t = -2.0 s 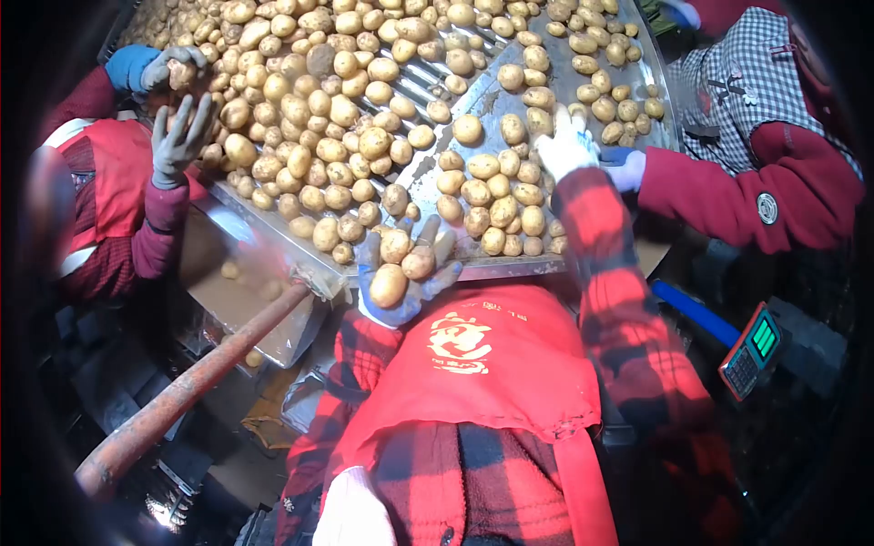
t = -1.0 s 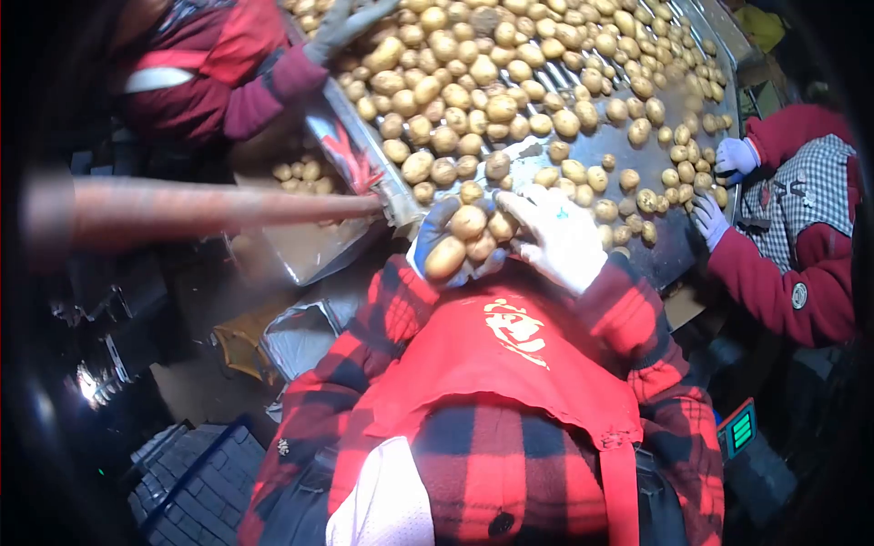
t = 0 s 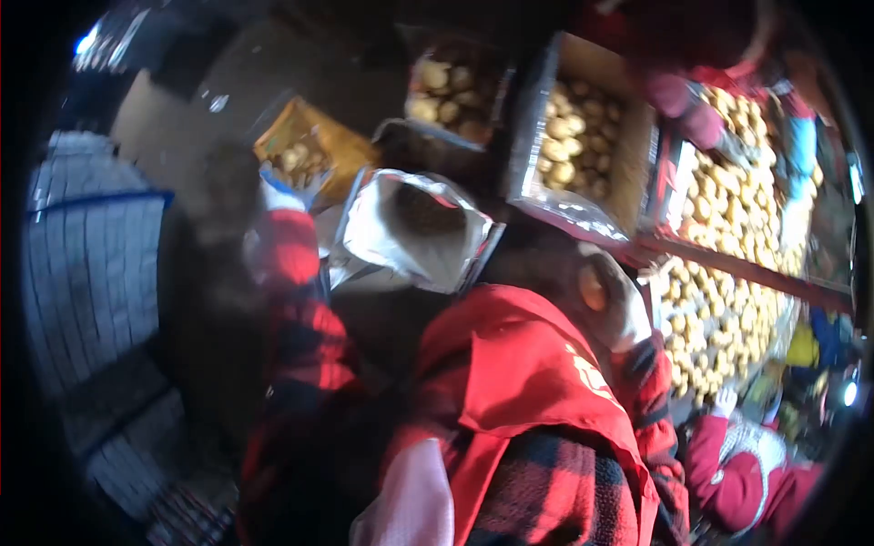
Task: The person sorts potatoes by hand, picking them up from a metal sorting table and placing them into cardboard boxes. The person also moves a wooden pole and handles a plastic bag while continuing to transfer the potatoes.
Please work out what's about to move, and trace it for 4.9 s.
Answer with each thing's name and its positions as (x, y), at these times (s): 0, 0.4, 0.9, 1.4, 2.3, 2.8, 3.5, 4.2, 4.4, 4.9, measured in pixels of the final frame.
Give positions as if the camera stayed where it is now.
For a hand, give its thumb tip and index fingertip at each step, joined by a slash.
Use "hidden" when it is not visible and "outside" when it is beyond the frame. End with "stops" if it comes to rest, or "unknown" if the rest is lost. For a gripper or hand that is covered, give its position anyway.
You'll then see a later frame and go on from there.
oval yellow potato: (591, 287) (589, 235) hidden hidden hidden hidden hidden hidden hidden hidden
handful of potatoes: hidden hidden hidden hidden hidden (696, 339) (729, 319) (716, 317) (726, 314) (722, 336)
oval yellow potato: hidden hidden hidden hidden hidden hidden hidden (766, 286) (758, 294) (712, 353)
left hand: (270, 157)/(291, 152) (588, 252)/(603, 213) (636, 170)/(627, 159) (667, 312)/(666, 310) (706, 342)/(699, 340) (709, 324)/(703, 333) (740, 293)/(737, 313) (726, 285)/(722, 308) (735, 288)/(735, 308) (726, 341)/(729, 335)
right hand: (585, 280)/(584, 256) (670, 275)/(651, 252) (680, 358)/(686, 346) (669, 347)/(686, 334) (728, 341)/(732, 341) (717, 339)/(724, 330) (737, 326)/(750, 322) (768, 290)/(772, 289) (760, 294)/(762, 289) (714, 348)/(719, 329)

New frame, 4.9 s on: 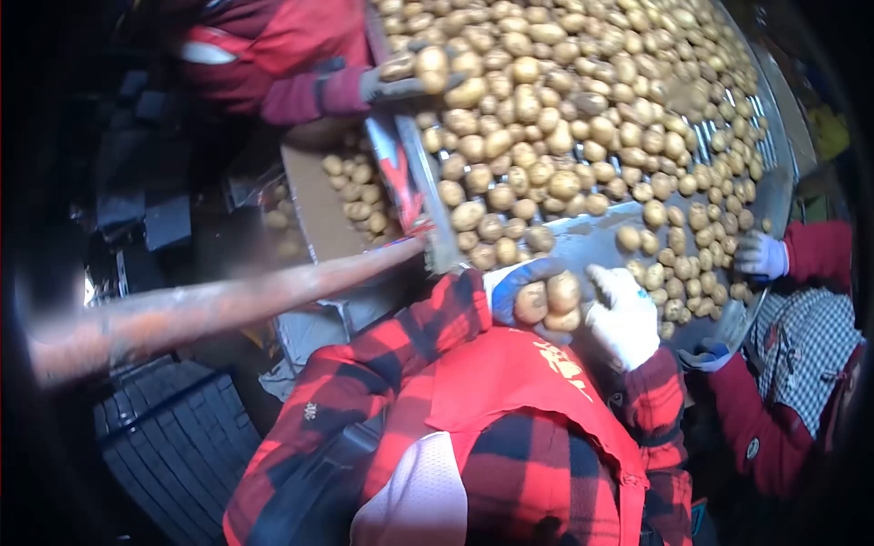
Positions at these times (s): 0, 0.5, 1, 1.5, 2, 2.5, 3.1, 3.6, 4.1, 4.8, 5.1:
handful of potatoes: (550, 300) (320, 237) hidden hidden hidden hidden hidden hidden hidden hidden hidden
oval yellow potato: (590, 313) (406, 296) (312, 298) hidden hidden hidden hidden hidden hidden hidden hidden
pair of potatoes: hidden hidden hidden hidden hidden hidden hidden (511, 306) (494, 287) (401, 308) (322, 318)
round yellow potato: hidden hidden hidden hidden hidden hidden hidden hidden hidden (463, 318) (321, 295)
left hand: (562, 305)/(581, 284) (290, 233)/(328, 224) (292, 291)/(314, 276) (236, 299)/(246, 287) (435, 319)/(451, 306) (475, 296)/(486, 282) (554, 288)/(568, 291) (524, 275)/(544, 279) (496, 266)/(525, 243) (392, 274)/(433, 275) (316, 311)/(316, 269)
right hand: (587, 305)/(591, 269) (418, 270)/(400, 270) (337, 320)/(329, 304) (485, 303)/(493, 280) (580, 352)/(596, 333) (625, 314)/(661, 295) (590, 285)/(587, 268) (630, 283)/(640, 259) (562, 212)/(548, 176) (468, 342)/(481, 274) (337, 310)/(304, 277)

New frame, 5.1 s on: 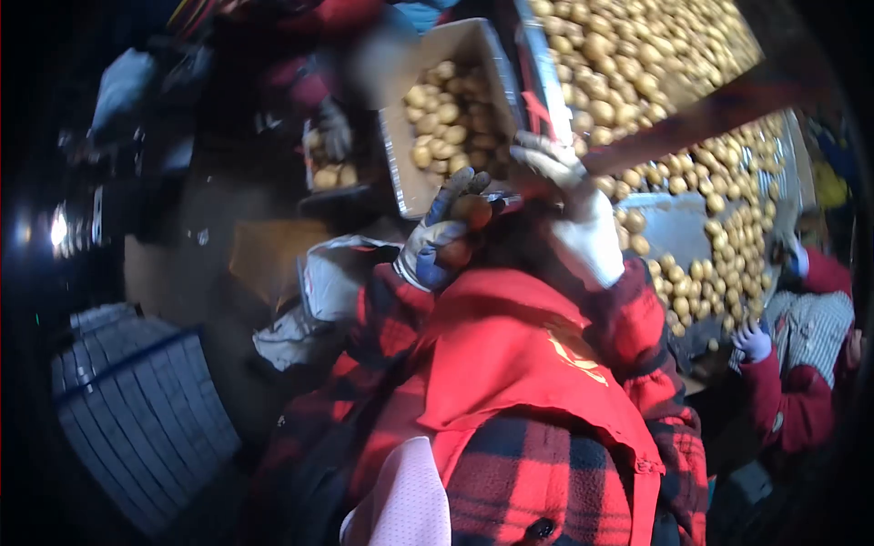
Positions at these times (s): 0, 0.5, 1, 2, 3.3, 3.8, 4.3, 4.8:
pair of potatoes: (463, 231) (281, 270) hidden hidden hidden hidden hidden hidden
small brown potato: hidden hidden hidden hidden hidden (608, 240) (615, 261) (562, 280)
left hand: (464, 217)/(465, 170) (259, 262)/(264, 248) (378, 195)/(392, 187) (624, 238)/(630, 232) (670, 224)/(654, 224) (619, 218)/(622, 219) (626, 247)/(629, 240) (579, 264)/(580, 255)
right hand: (538, 205)/(519, 152) (560, 277)/(538, 255) (566, 246)/(578, 217) (719, 218)/(741, 218) (693, 225)/(694, 209) (656, 302)/(663, 283) (692, 267)/(700, 249) (644, 249)/(650, 230)

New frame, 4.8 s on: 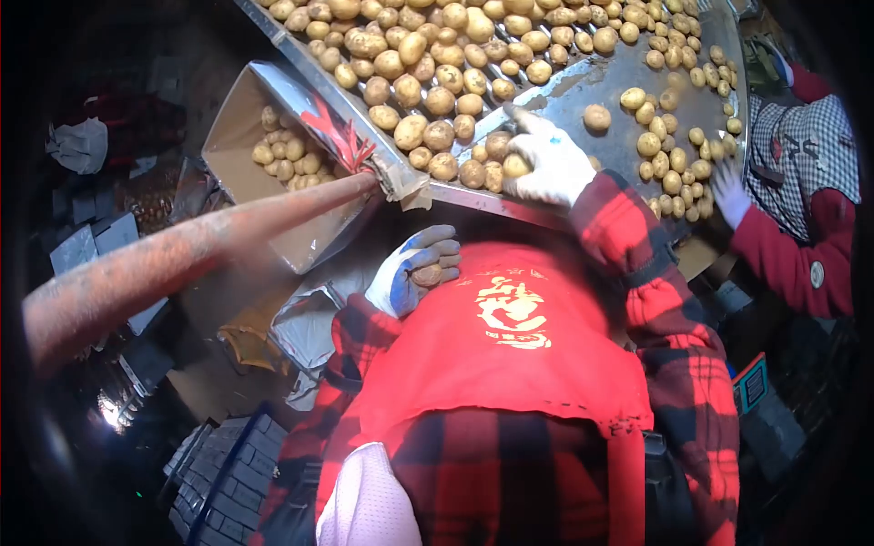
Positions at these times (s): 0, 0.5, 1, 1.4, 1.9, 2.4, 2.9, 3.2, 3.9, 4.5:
small brown potato: (427, 274) (404, 276) (382, 278) (189, 233) hidden hidden hidden hidden hidden hidden
cluster of loose potatoes: hidden hidden hidden hidden hidden outside outside (592, 12) (537, 157) (612, 133)
left hand: (433, 252)/(444, 231) (386, 277)/(400, 260) (370, 268)/(389, 240) (175, 238)/(186, 223) (315, 225)/(337, 216) (531, 35)/(520, 11) outside (580, 0)/outside (509, 141)/(509, 100) (485, 168)/(488, 139)
right hand: (515, 182)/(516, 154) (347, 259)/(351, 221) (518, 214)/(522, 174) (515, 215)/(535, 177) (560, 197)/(565, 188) (586, 90)/(587, 58) outside (587, 21)/outside (535, 198)/(534, 164) (605, 109)/(618, 80)

